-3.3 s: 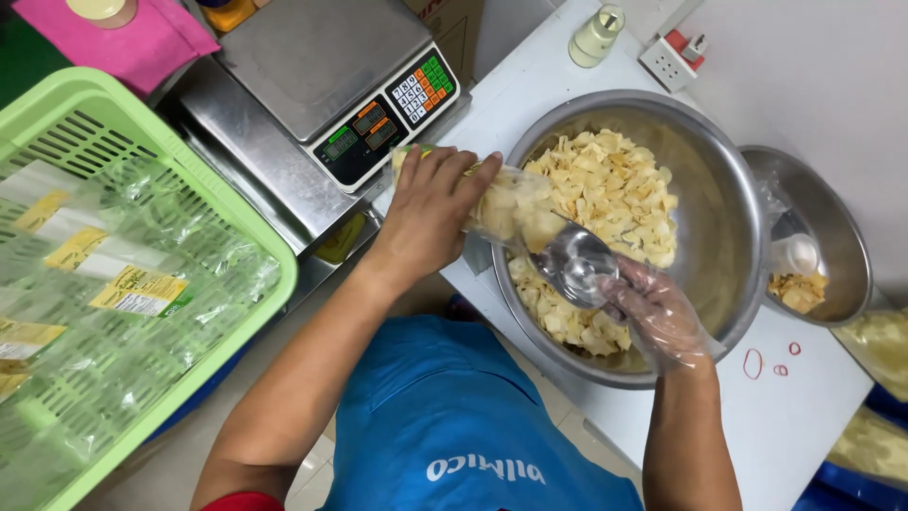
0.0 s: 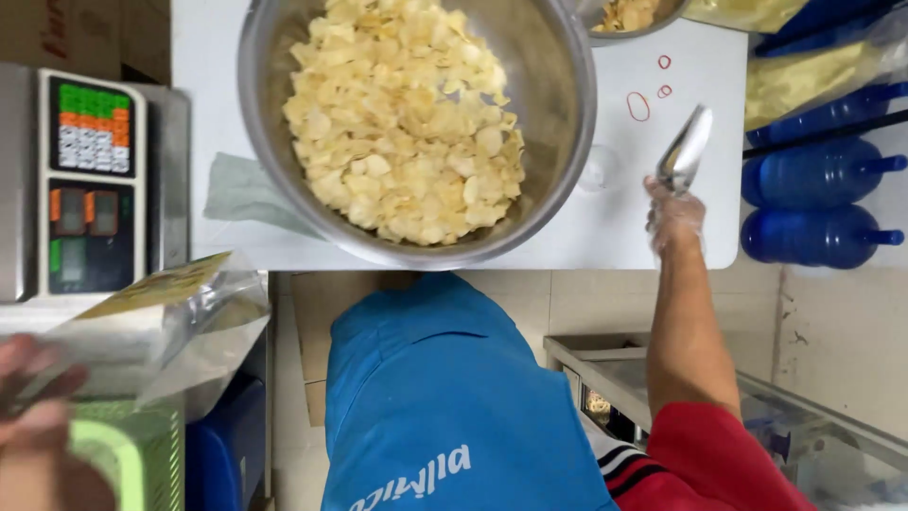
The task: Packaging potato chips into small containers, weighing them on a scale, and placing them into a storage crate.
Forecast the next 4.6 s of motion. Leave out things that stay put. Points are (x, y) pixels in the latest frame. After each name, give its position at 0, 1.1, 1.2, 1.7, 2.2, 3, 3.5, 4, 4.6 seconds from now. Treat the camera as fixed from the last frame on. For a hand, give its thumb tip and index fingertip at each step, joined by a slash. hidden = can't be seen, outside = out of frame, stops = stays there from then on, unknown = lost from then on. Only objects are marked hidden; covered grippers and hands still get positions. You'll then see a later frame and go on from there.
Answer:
metal scoop: (685, 149) (452, 53) (436, 57) (483, 48) (468, 76) (427, 8) (407, 3) outside (488, 43)
clear plastic funnel cup: (596, 169) (445, 153) (435, 155) (368, 157) (276, 145) (299, 113) (377, 98) (381, 91) (265, 164)
clear chip pouch with yellow label: (163, 326) (407, 159) (414, 162) (363, 182) (322, 182) (296, 147) (366, 123) (366, 117) (275, 206)
left hand: (66, 438)/(87, 376) (396, 128)/(390, 153) (412, 135)/(397, 153) (396, 173)/(308, 87) (328, 156)/(176, 88) (330, 131)/(196, 46) (383, 121)/(299, 35) (392, 112)/(292, 26) (311, 168)/(147, 130)
right hand: (642, 177)/(653, 190) (449, 114)/(456, 103) (444, 124)/(448, 114) (504, 83)/(502, 88) (487, 62)/(501, 45) (467, 5)/(485, 11) outside outside (510, 37)/(518, 48)

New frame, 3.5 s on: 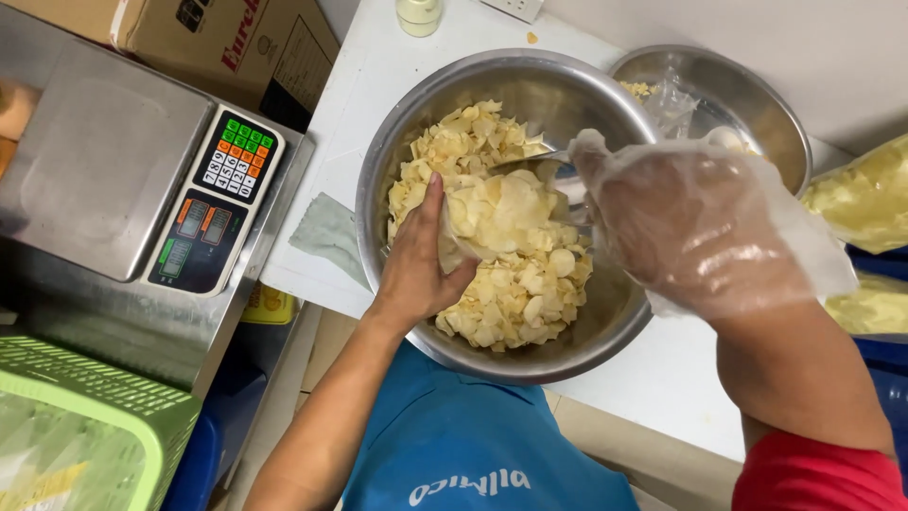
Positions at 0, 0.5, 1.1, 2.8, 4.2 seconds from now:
metal scoop: (536, 185) (548, 177) (590, 183) (560, 181) (385, 175)
clear plastic funnel cup: (475, 220) (482, 219) (361, 257) (497, 209) (405, 257)
clear chip pouch with yellow label: (458, 241) (460, 238) (357, 275) (474, 232) (363, 273)
left hand: (475, 256)/(435, 178) (486, 256)/(433, 177) (398, 280)/(284, 227) (496, 248)/(448, 161) (383, 295)/(313, 231)
right hand: (612, 206)/(573, 138) (621, 175)/(612, 125) (612, 188)/(616, 196) (613, 153)/(640, 187) (422, 245)/(419, 233)

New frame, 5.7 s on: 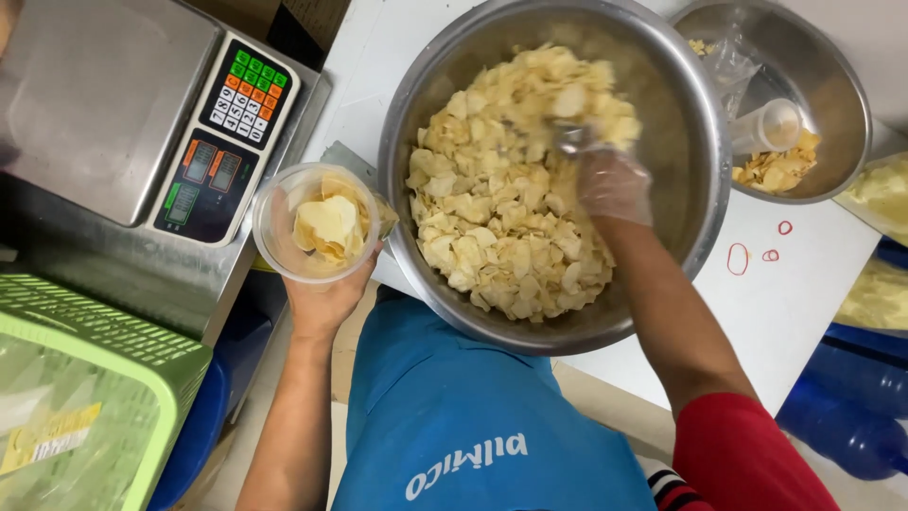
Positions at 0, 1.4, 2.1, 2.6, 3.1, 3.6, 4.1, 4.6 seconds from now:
metal scoop: (570, 121) (508, 149) (572, 167) (603, 189) (649, 202) (648, 184) (520, 103) (600, 166)
clear plastic funnel cup: (318, 223) (307, 218) (412, 196) (509, 190) (508, 183) (481, 207) (472, 209) (544, 225)
clear chip pouch with yellow label: (348, 227) (321, 217) (379, 217) (478, 207) (461, 204) (439, 220) (409, 214) (355, 194)
left hand: (383, 243)/(303, 191) (362, 240)/(287, 184) (406, 234)/(333, 155) (489, 242)/(456, 142) (473, 245)/(426, 145) (457, 246)/(418, 152) (414, 250)/(367, 163) (373, 225)/(306, 141)
right hand: (564, 170)/(553, 143) (520, 157)/(530, 174) (617, 186)/(606, 161) (690, 183)/(698, 166) (725, 238)/(691, 182) (626, 249)/(658, 214) (496, 193)/(507, 201) (563, 220)/(567, 249)

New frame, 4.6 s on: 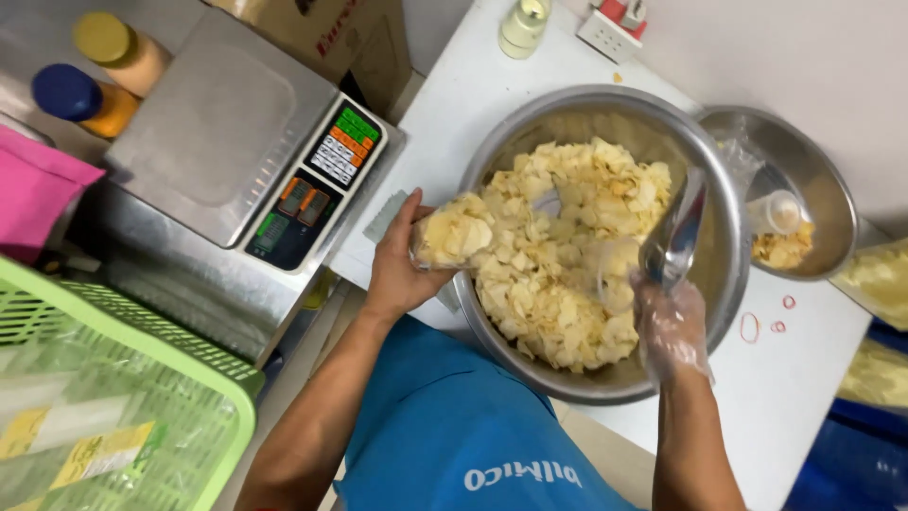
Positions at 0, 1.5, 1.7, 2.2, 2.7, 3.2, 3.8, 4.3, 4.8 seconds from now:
metal scoop: (675, 230) (692, 255) (695, 258) (693, 260) (705, 282) (676, 330) (561, 256) (482, 205) (445, 247)
clear plastic funnel cup: (620, 275) (612, 277) (617, 277) (614, 287) (646, 331) (674, 382) hidden hidden hidden
clear chip pouch with yellow label: (453, 234) (187, 90) (187, 90) (328, 118) (555, 214) (583, 239) (659, 319) (563, 420) outside
left hand: (461, 263)/(416, 186) (231, 138)/(82, 77) (246, 137)/(96, 80) (331, 155)/(291, 89) (517, 223)/(556, 190) (545, 242)/(586, 218) (651, 354)/(622, 271) (567, 482)/(518, 333) outside
right hand: (638, 273)/(641, 297) (636, 285)/(640, 291) (637, 287)/(643, 289) (635, 293)/(635, 297) (681, 324)/(683, 340) (708, 379)/(710, 377) (633, 306)/(626, 298) (580, 300)/(578, 288) (410, 359)/(406, 335)

